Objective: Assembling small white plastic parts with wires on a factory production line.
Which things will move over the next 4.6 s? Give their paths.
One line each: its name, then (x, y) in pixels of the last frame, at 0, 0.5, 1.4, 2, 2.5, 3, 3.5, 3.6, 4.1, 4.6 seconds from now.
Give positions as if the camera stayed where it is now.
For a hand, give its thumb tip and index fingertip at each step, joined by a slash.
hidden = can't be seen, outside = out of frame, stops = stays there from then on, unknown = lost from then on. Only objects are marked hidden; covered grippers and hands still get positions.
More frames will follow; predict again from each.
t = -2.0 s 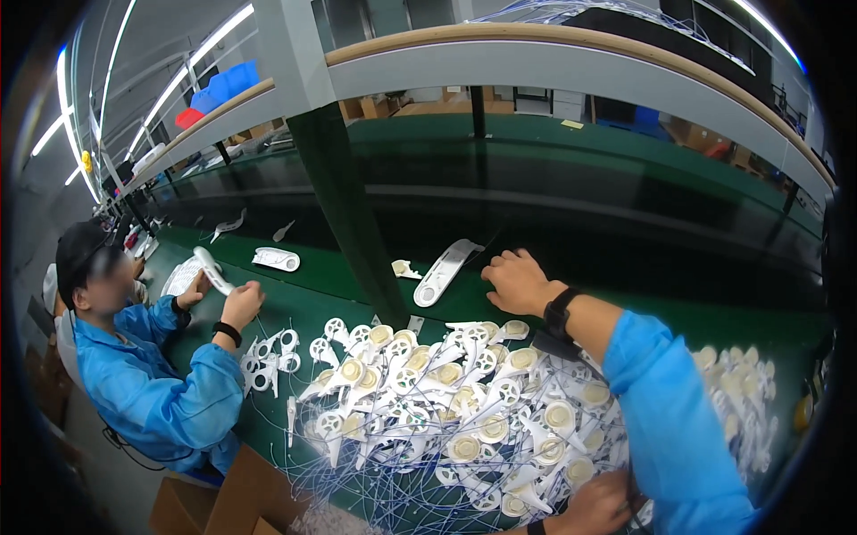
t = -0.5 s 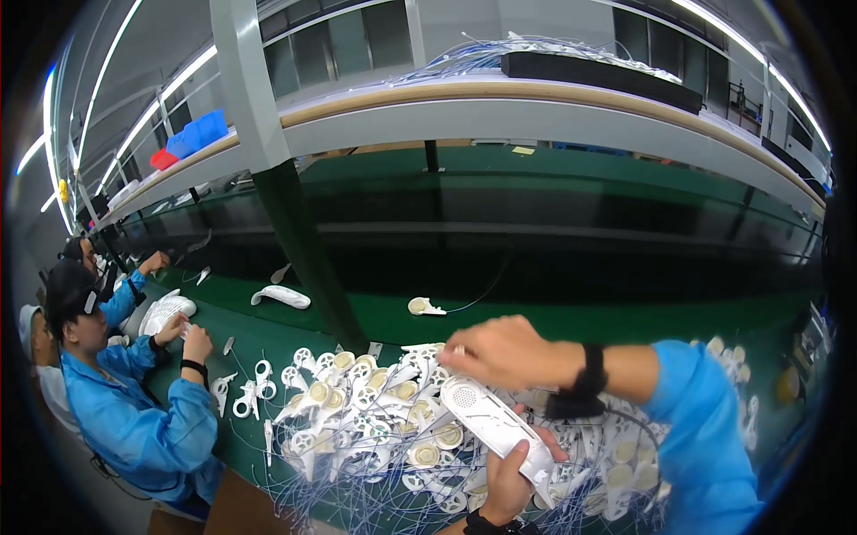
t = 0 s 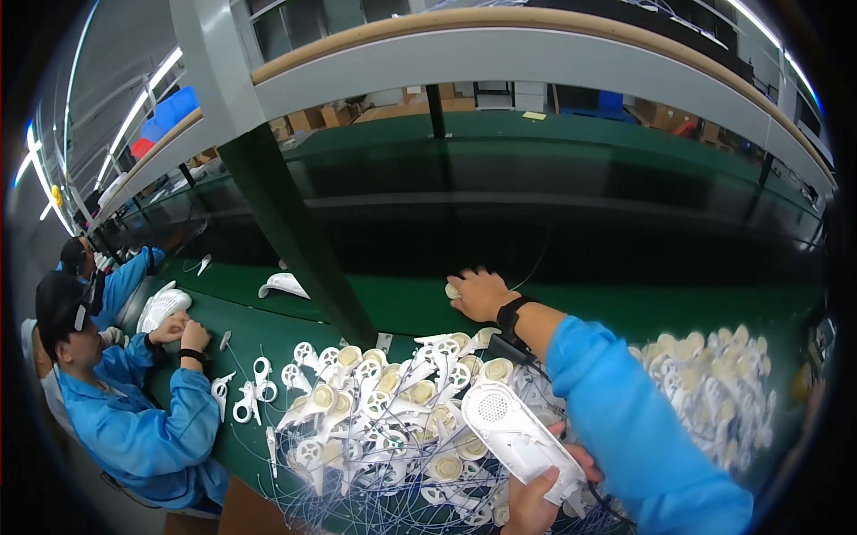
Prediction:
long white plastic shell: (520, 439) (528, 429) (443, 403) (554, 423) (564, 437) (565, 437) (589, 441) (590, 442) (597, 446) (600, 452)
small round white wired part: (454, 290) (516, 254) hidden (649, 436) (640, 423) (633, 424) (639, 427) (639, 425) (641, 426) (633, 435)
left hand: (552, 469)/(557, 425) (556, 464)/(561, 424) (442, 446)/(490, 415) (565, 466)/(559, 445) (576, 470)/(565, 454) (575, 470)/(561, 460) (582, 475)/(566, 468) (583, 477)/(565, 469) (581, 479)/(563, 472) (584, 485)/(571, 463)
right hand: (454, 306)/(453, 280) (517, 265)/(516, 251) (730, 461)/(733, 423) (642, 441)/(640, 416) (634, 428)/(634, 401) (628, 429)/(630, 402) (619, 444)/(615, 397) (617, 444)/(612, 402) (619, 445)/(617, 413) (609, 456)/(613, 425)

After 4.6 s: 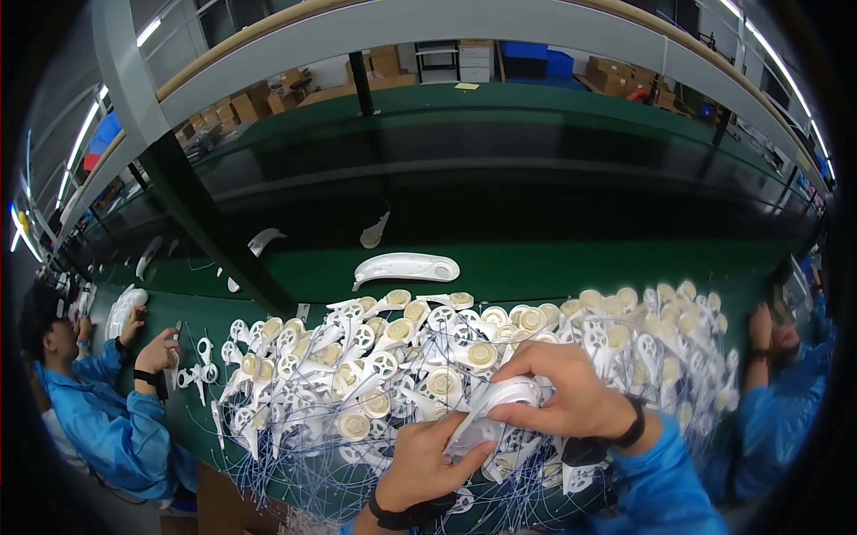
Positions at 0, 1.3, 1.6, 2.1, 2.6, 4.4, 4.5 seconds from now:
long white plastic shell: (487, 412) (402, 459) (460, 265) (608, 223) (685, 228) stops
small round white wired part: (513, 395) (454, 421) hidden hidden hidden hidden hidden
long white plastic shell: (406, 267) (406, 267) (406, 267) (406, 267) (521, 266) (383, 401) (385, 397)
small round white wired part: (372, 235) (372, 235) (372, 235) (372, 235) (372, 235) (592, 166) (608, 165)
left hand: (492, 448)/(477, 425) (477, 461)/(449, 408) (425, 501)/(347, 384) (378, 476)/(390, 386) (402, 427)/(420, 381) (405, 399)/(415, 375) (395, 396)/(412, 375)
right hand: (496, 417)/(498, 383) (432, 444)/(457, 416) (556, 199)/(553, 239) (637, 227)/(650, 237) (551, 281)/(542, 247) (606, 176)/(602, 156) (616, 175)/(611, 154)

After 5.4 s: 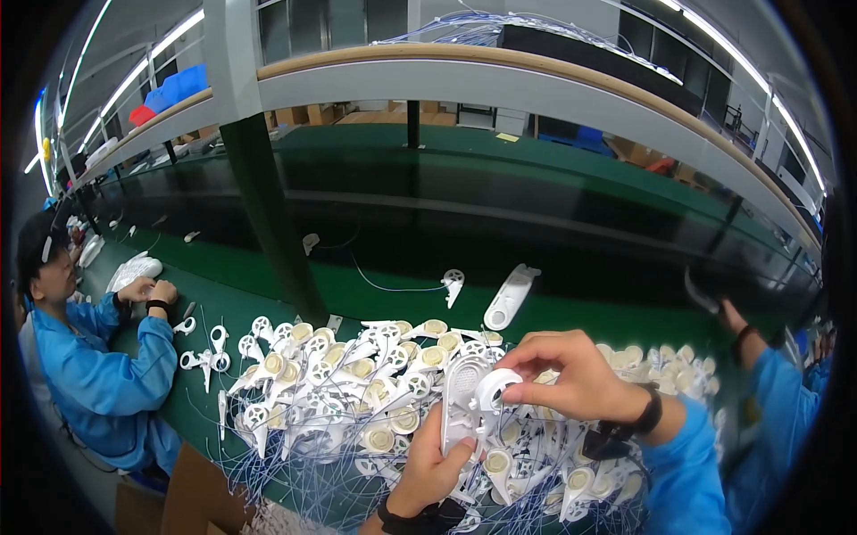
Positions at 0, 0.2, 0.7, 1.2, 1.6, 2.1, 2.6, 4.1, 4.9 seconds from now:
long white plastic shell: (463, 405) (462, 406) (464, 406) (472, 409) (475, 418) (468, 423) (474, 428) (648, 267) (648, 267)
small round white wired part: (498, 389) (485, 386) (479, 387) (484, 386) (488, 400) (475, 407) (494, 411) hidden hidden
long white plastic shell: (510, 296) (510, 296) (510, 296) (510, 296) (510, 296) (510, 296) (510, 296) (594, 335) (497, 430)
small round white wired part: (453, 282) (453, 282) (453, 282) (453, 282) (453, 282) (453, 282) (453, 282) (453, 282) (640, 296)
left hand: (470, 438)/(467, 405) (474, 436)/(472, 408) (481, 431)/(477, 411) (487, 437)/(485, 422) (490, 442)/(484, 424) (492, 448)/(481, 428) (481, 450)/(477, 435) (452, 417)/(478, 407) (487, 451)/(496, 434)
right hand: (503, 401)/(498, 372) (495, 398)/(490, 371) (488, 402)/(484, 369) (479, 408)/(470, 368) (478, 424)/(473, 384) (471, 435)/(469, 400) (471, 428)/(466, 412) (616, 334)/(618, 320) (631, 309)/(635, 305)

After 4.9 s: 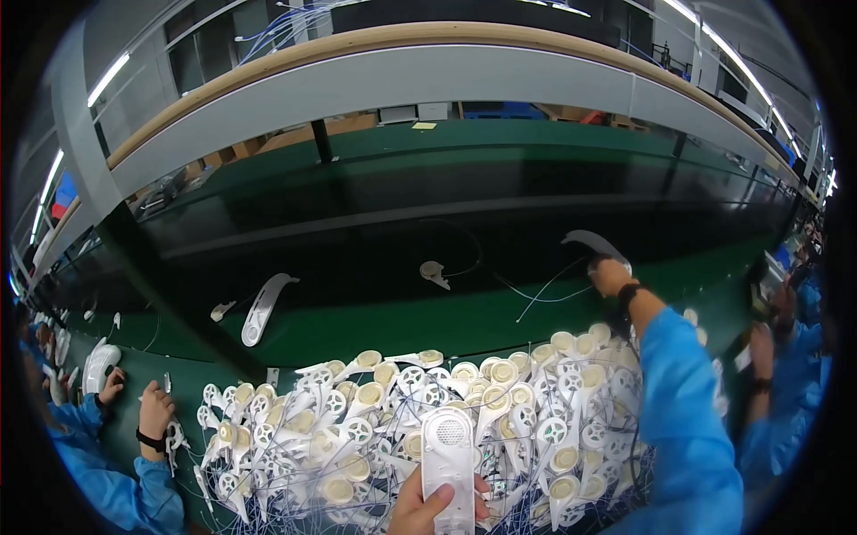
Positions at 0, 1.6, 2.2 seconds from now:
long white plastic shell: (449, 468) (389, 479) (395, 477)
small round white wired part: (596, 267) (387, 524) (383, 480)
left hand: (448, 485)/(458, 462) (433, 478)/(424, 439) (454, 479)/(437, 443)
right hand: (592, 278)/(596, 271) (471, 476)/(446, 455) (445, 444)/(422, 424)

